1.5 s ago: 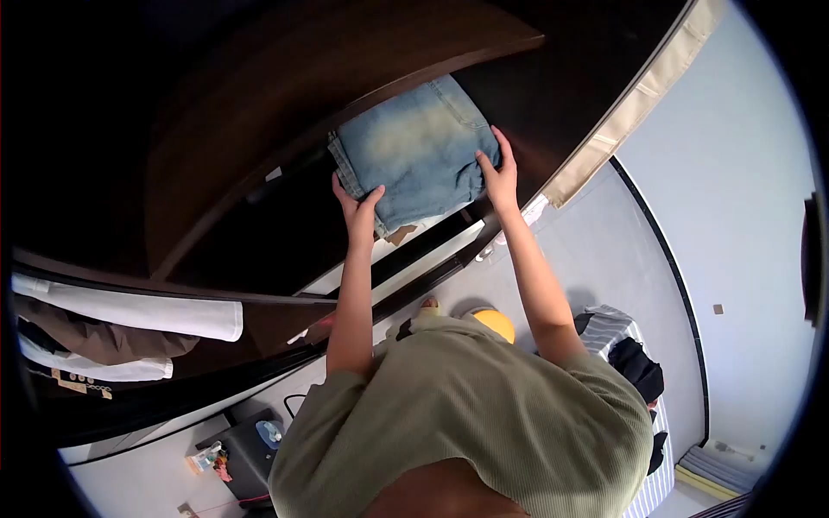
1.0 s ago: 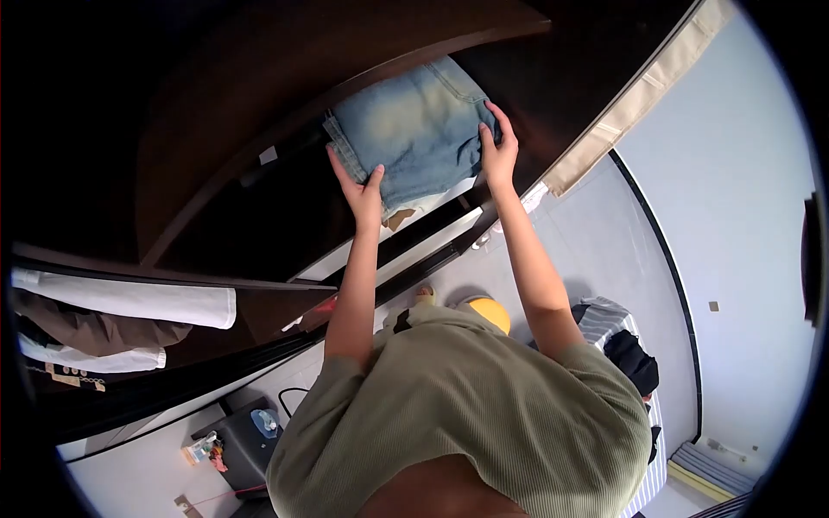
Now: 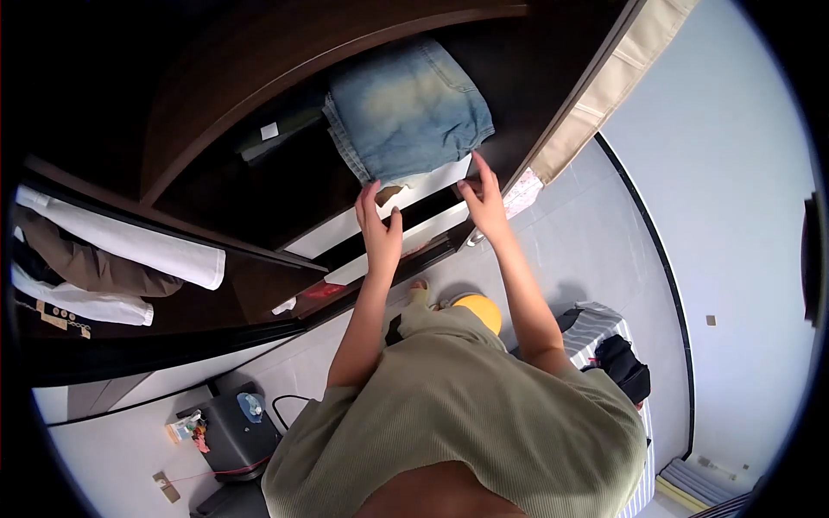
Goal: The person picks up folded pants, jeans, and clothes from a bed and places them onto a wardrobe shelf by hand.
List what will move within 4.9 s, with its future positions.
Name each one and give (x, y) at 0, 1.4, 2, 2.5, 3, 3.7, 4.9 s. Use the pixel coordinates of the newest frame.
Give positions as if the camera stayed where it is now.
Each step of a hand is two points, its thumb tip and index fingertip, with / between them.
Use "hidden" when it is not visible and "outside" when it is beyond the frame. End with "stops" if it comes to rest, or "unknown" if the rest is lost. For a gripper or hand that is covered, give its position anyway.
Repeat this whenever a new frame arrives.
left hand: (395, 210)/(379, 182) (440, 344)/(455, 334) (470, 455)/(486, 456) outside outside (416, 503)/(422, 498) (423, 517)/(426, 510)
right hand: (461, 185)/(476, 154) (472, 381)/(489, 367) (463, 478)/(482, 476) outside outside (407, 509)/outside outside

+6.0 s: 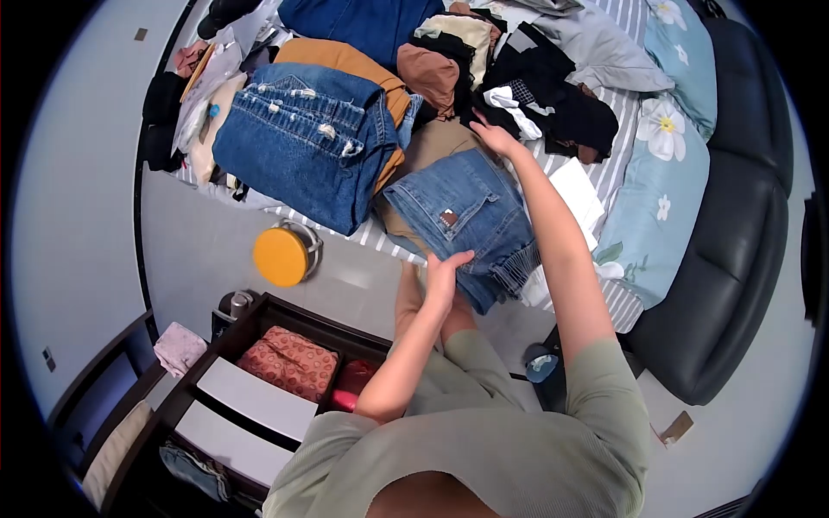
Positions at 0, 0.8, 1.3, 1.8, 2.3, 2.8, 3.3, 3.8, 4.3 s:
blue denim cargo shorts with elastic waist: (464, 220) (474, 233) (461, 239) (463, 257) (350, 323) (250, 386) (215, 404) (181, 413) (187, 443)
left hand: (471, 253)/(460, 235) (464, 278)/(463, 258) (438, 300)/(438, 278) (414, 374)/(412, 335) (335, 425)/(319, 390) (262, 448)/(245, 435) (230, 465)/(214, 454) (188, 459)/(186, 464) (196, 475)/(202, 484)
right hand: (470, 122)/(472, 107) (490, 189)/(492, 178) (485, 205)/(481, 203) (535, 249)/(498, 253) (393, 365)/(372, 309) (265, 446)/(237, 393) (217, 435)/(195, 403) (157, 423)/(148, 405) (162, 455)/(149, 440)

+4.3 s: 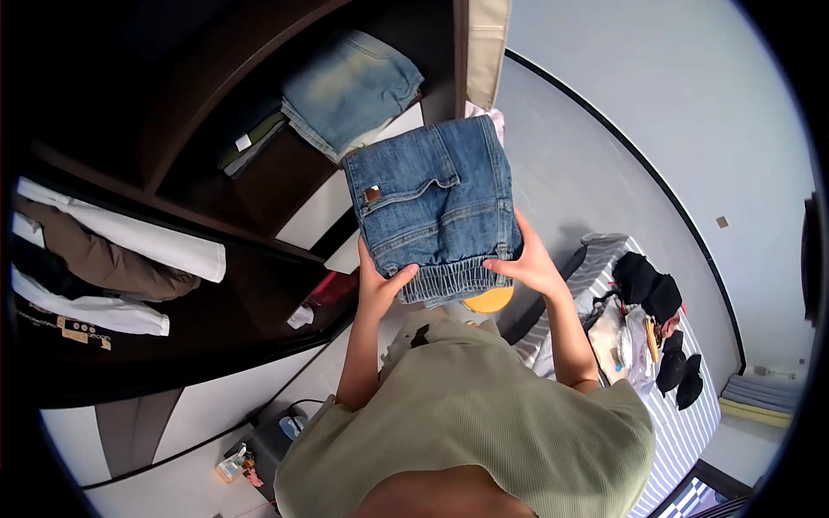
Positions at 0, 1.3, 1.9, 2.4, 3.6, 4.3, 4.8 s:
blue denim cargo shorts with elastic waist: (434, 207) (347, 84) (343, 82) (354, 86) stops
left hand: (414, 265)/(378, 221) (324, 97)/(290, 95) (330, 110)/(298, 101) (344, 153)/(327, 130) (501, 289)/(515, 283) (496, 403)/(504, 406) (481, 476)/(485, 480)
right hand: (486, 263)/(500, 206) (372, 68)/(379, 47) (379, 72)/(395, 49) (421, 129)/(415, 116) (552, 330)/(552, 319) (494, 439)/(501, 433) (460, 490)/(467, 486)

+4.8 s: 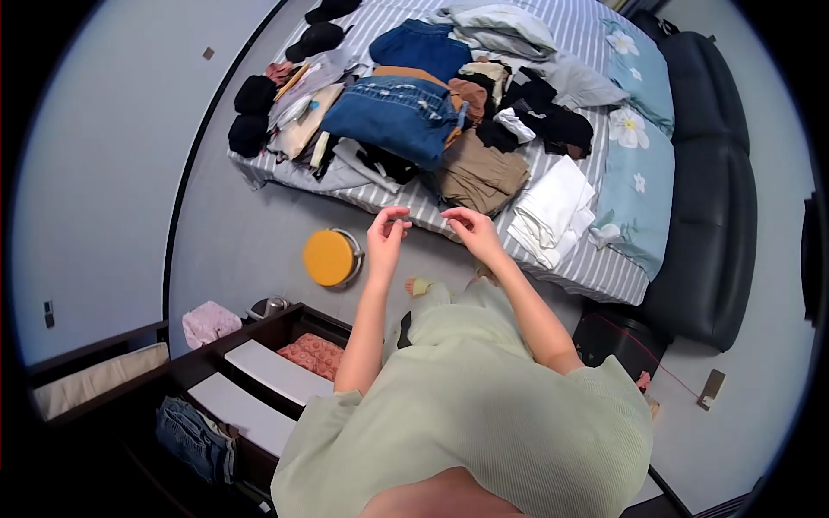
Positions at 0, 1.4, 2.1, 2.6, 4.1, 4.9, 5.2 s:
folded khaki shorts: (481, 175) (486, 162) (493, 157) (507, 182) (430, 208) (281, 353) (258, 379)
left hand: (399, 220)/(406, 210) (487, 182)/(486, 185) (446, 166)/(455, 165) (475, 179)/(478, 181) (410, 261)/(403, 243) (298, 392)/(284, 371) (280, 413)/(265, 397)
right hand: (452, 222)/(445, 215) (511, 179)/(502, 188) (517, 174)/(515, 175) (536, 199)/(530, 197) (484, 176)/(464, 151) (303, 307)/(281, 283) (259, 333)/(242, 316)

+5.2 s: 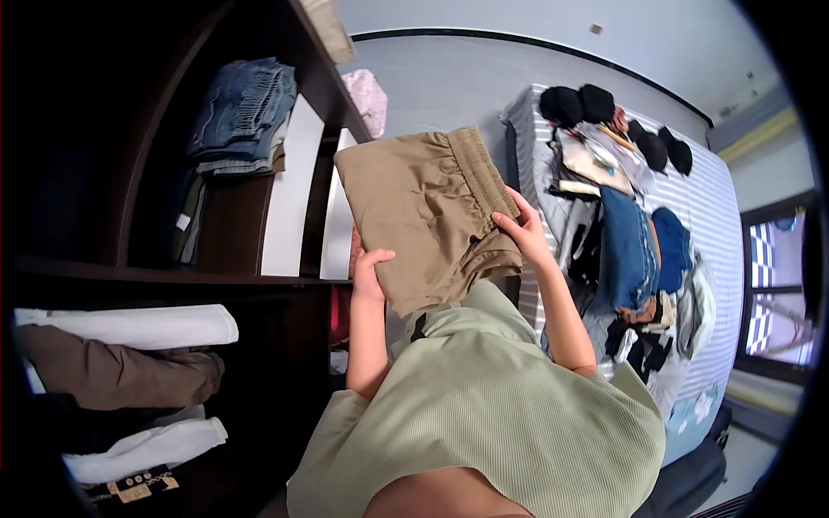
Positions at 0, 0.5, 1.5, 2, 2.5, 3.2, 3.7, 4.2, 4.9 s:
folded khaki shorts: (427, 218) (391, 142) (295, 100) (232, 97) (231, 108) (228, 108) (225, 110) (240, 99) (240, 99)
left hand: (387, 252)/(388, 221) (365, 184)/(359, 161) (289, 136)/(243, 134) (222, 128)/(186, 134) (232, 133)/(202, 141) (241, 124)/(230, 104) (254, 130)/(241, 112) (295, 140)/(283, 125) (367, 139)/(358, 120)
right hand: (494, 216)/(496, 187) (451, 113)/(442, 95) (337, 49)/(325, 41) (246, 43)/(237, 39) (246, 67)/(235, 51) (231, 73)/(223, 60) (250, 80)/(244, 61) (310, 88)/(297, 74) (406, 93)/(394, 78)

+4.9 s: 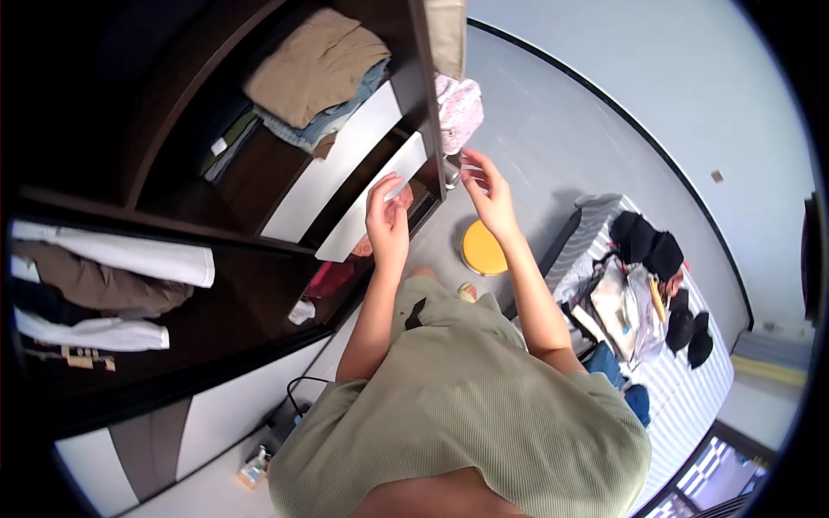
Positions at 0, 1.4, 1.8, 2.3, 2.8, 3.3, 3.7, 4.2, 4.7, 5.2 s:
folded gray denim shorts: hidden (497, 434) (497, 434) (497, 434) (497, 434) (498, 437) (500, 442) (499, 442) (483, 450) (477, 437)
left hand: (397, 204)/(399, 182) (497, 370)/(516, 371) (492, 451)/(505, 453) (475, 446)/(482, 445) (479, 432)/(484, 417) (485, 433)/(486, 428) (491, 441)/(490, 438) (500, 418)/(500, 426) (498, 442)/(499, 436) (484, 417)/(481, 417)
right hand: (467, 178)/(466, 152) (490, 406)/(502, 398) (480, 461)/(490, 456) (465, 459)/(471, 455) (473, 448)/(466, 439) (484, 451)/(483, 443) (488, 454)/(487, 446) (486, 463)/(486, 459) (457, 474)/(457, 471) (464, 464)/(467, 458)

